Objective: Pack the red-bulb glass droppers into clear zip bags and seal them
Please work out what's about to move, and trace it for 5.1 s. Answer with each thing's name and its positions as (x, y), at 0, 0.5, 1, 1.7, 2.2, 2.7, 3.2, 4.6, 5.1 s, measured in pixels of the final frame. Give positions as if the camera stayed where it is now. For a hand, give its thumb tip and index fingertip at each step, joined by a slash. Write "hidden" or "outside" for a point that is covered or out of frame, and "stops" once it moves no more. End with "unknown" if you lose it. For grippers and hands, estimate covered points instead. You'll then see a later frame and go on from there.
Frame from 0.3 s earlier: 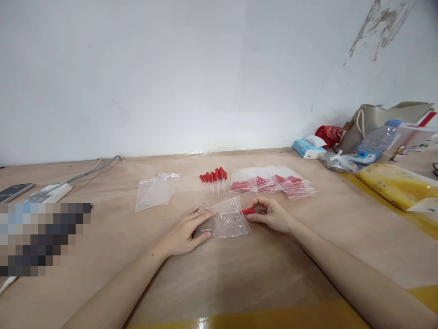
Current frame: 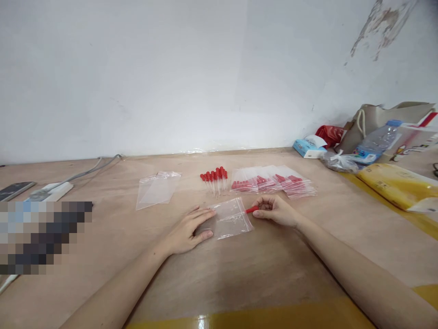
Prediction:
red-bulb glass dropper: (242, 214) (236, 220) (232, 221) stops
red-bulb glass dropper: hidden hidden hidden (226, 179) (226, 178) (227, 174) (270, 193) (230, 218) (230, 218)
right hand: (254, 214)/(254, 209) (246, 224)/(248, 217) (245, 219)/(239, 219) (257, 188)/(252, 188) (225, 179)/(226, 173) (229, 174)/(230, 167) (266, 194)/(277, 180) (249, 213)/(246, 206) (226, 184)/(226, 186)

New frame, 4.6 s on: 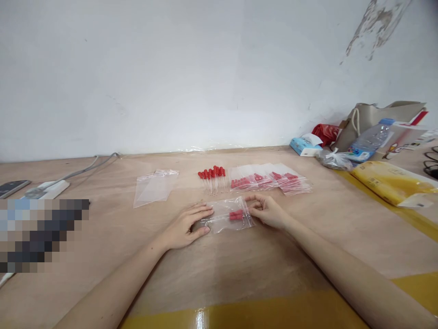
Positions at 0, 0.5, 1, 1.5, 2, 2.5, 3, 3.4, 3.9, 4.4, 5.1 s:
red-bulb glass dropper: (224, 177) (224, 177) (219, 172) (270, 191) (244, 203) (228, 211) (226, 210) (226, 210) (226, 210) (226, 210) hidden
red-bulb glass dropper: hidden hidden hidden (222, 177) (222, 177) (222, 177) (222, 177) (222, 175) (267, 188) (250, 196) (230, 204)
right hand: (246, 210)/(243, 203) (223, 181)/(224, 184) (218, 172)/(220, 175) (263, 192)/(279, 172) (255, 193)/(256, 196) (243, 204)/(241, 207) (230, 180)/(228, 175) (221, 177)/(220, 173) (265, 184)/(274, 173) (255, 190)/(260, 188) (241, 199)/(240, 201)

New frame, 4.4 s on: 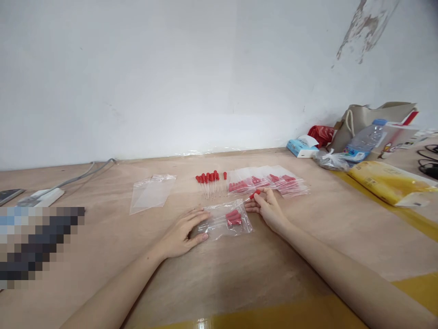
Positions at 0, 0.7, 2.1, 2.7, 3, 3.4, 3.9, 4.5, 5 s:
clear zip bag: (227, 219) (226, 219) (224, 219) (225, 220) (226, 220) (228, 219) (227, 219) (230, 221) (239, 224)
red-bulb glass dropper: (248, 200) (228, 209) (222, 213) (222, 213) (222, 213) (222, 213) hidden hidden hidden
red-bulb glass dropper: (225, 181) (225, 181) (229, 174) (265, 198) (259, 206) (255, 212) (230, 226) (228, 228) hidden
left hand: (207, 235)/(212, 216) (207, 235)/(210, 206) (207, 236)/(214, 217) unknown
right hand: (253, 193)/(258, 191) (239, 203)/(238, 205) (227, 170)/(229, 165) (266, 194)/(274, 186) (260, 202)/(269, 196) (258, 208)/(266, 205) (246, 220)/(244, 222) (247, 214)/(251, 209) (249, 209)/(255, 211)

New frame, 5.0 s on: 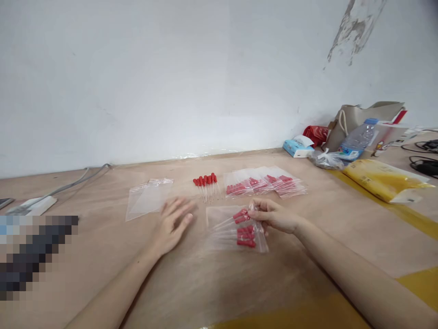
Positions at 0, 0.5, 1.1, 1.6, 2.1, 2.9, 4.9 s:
clear zip bag: (237, 228) (237, 181) stops
clear zip bag: (148, 199) (152, 193) (166, 184) (213, 224) (218, 227) (224, 226) (223, 227)
red-bulb glass dropper: (216, 185) (216, 185) (216, 185) (215, 184) (230, 178) (240, 214) (227, 231)
left hand: (189, 217)/(191, 204) (159, 205)/(154, 201) (159, 202)/(165, 194) (197, 236)/(202, 220) (202, 239)/(208, 221) (206, 243)/(211, 222) (206, 246)/(212, 226)
right hand: (248, 212)/(253, 213) (241, 181)/(250, 184) (244, 182)/(244, 180) (217, 185)/(217, 179) (227, 180)/(229, 172) (248, 209)/(253, 208) (213, 180)/(212, 179)

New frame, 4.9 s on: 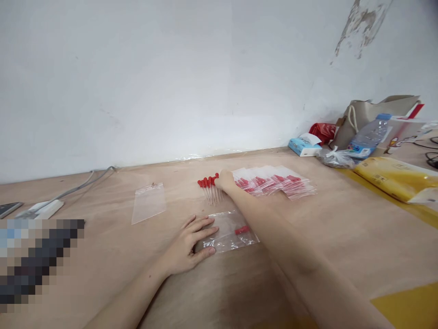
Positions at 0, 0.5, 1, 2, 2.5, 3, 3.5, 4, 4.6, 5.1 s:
red-bulb glass dropper: (217, 182) (269, 181) (275, 203) (239, 226) (235, 227) (233, 231) stops
red-bulb glass dropper: hidden hidden hidden hidden hidden hidden hidden (266, 196) (269, 207) (249, 217)
left hand: (213, 250)/(219, 229) (212, 249)/(219, 229) (213, 248)/(219, 228) (213, 247)/(218, 223) (213, 248)/(219, 226) (213, 247)/(221, 231) (212, 249)/(221, 233) (212, 248)/(222, 233) (212, 248)/(222, 233) (214, 247)/(218, 220)
right hand: (217, 181)/(216, 180) (266, 177)/(269, 174) (275, 197)/(284, 192) (253, 228)/(249, 221) (257, 226)/(249, 220) (242, 194)/(239, 194) unknown

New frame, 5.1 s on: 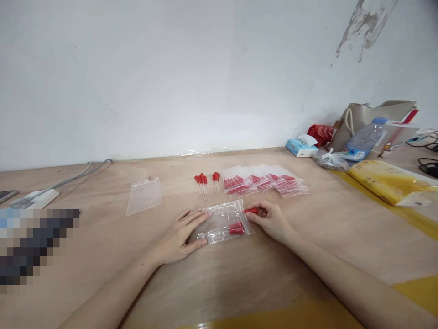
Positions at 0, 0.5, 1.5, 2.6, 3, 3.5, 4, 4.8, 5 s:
red-bulb glass dropper: (242, 213) (223, 219) (223, 221) (223, 221) hidden hidden hidden hidden hidden
red-bulb glass dropper: (215, 183) (215, 183) (217, 177) (239, 208) (223, 218) stops
red-bulb glass dropper: (218, 183) (218, 183) (218, 183) (218, 183) (218, 183) (218, 183) (230, 189) (254, 201) (246, 205)
left hand: (205, 240)/(211, 214) (205, 240)/(211, 215) (205, 241)/(205, 229) (205, 240)/(211, 213) unknown
right hand: (246, 213)/(249, 211) (244, 217)/(237, 206) (218, 176)/(222, 166) (247, 206)/(248, 205) (244, 213)/(236, 211) (225, 182)/(223, 182) unknown

